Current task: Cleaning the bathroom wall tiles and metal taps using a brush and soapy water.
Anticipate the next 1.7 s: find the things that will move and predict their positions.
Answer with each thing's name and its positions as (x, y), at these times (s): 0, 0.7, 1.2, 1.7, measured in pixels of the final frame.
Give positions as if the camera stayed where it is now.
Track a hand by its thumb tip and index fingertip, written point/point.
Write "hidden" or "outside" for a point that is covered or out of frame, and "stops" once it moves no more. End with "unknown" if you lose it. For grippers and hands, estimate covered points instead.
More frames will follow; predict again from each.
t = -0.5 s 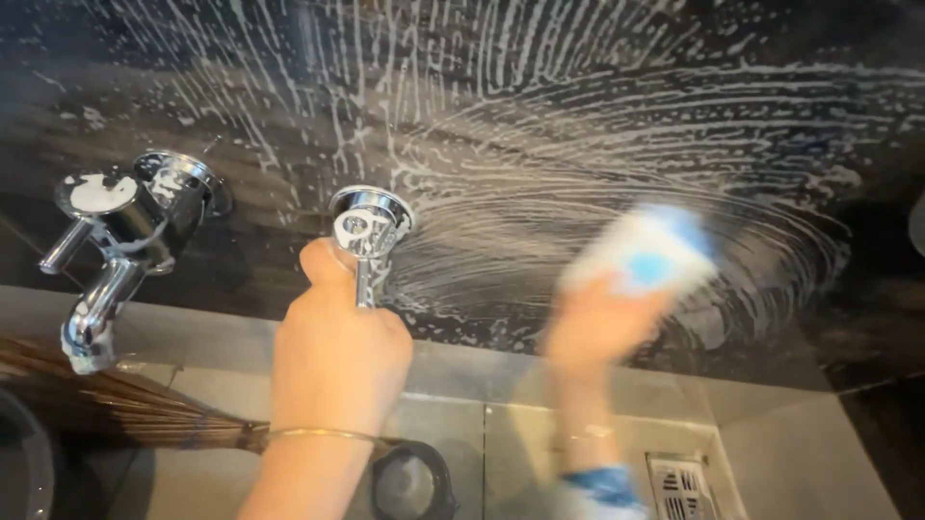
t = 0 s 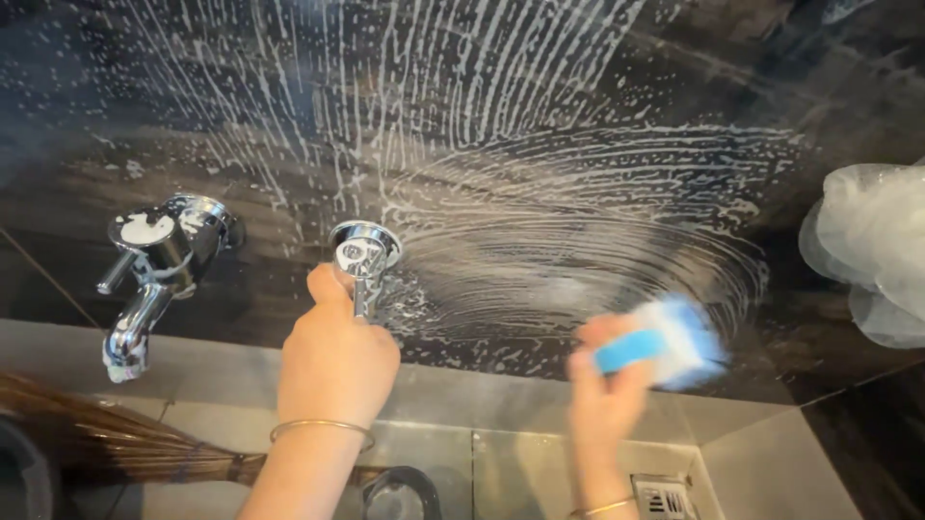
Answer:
blue and white scrub brush: (665, 344) (574, 294) (507, 358) (431, 304)
right hand: (575, 353)/(603, 332) (522, 258)/(561, 234) (491, 380)/(484, 363) (433, 322)/(429, 325)

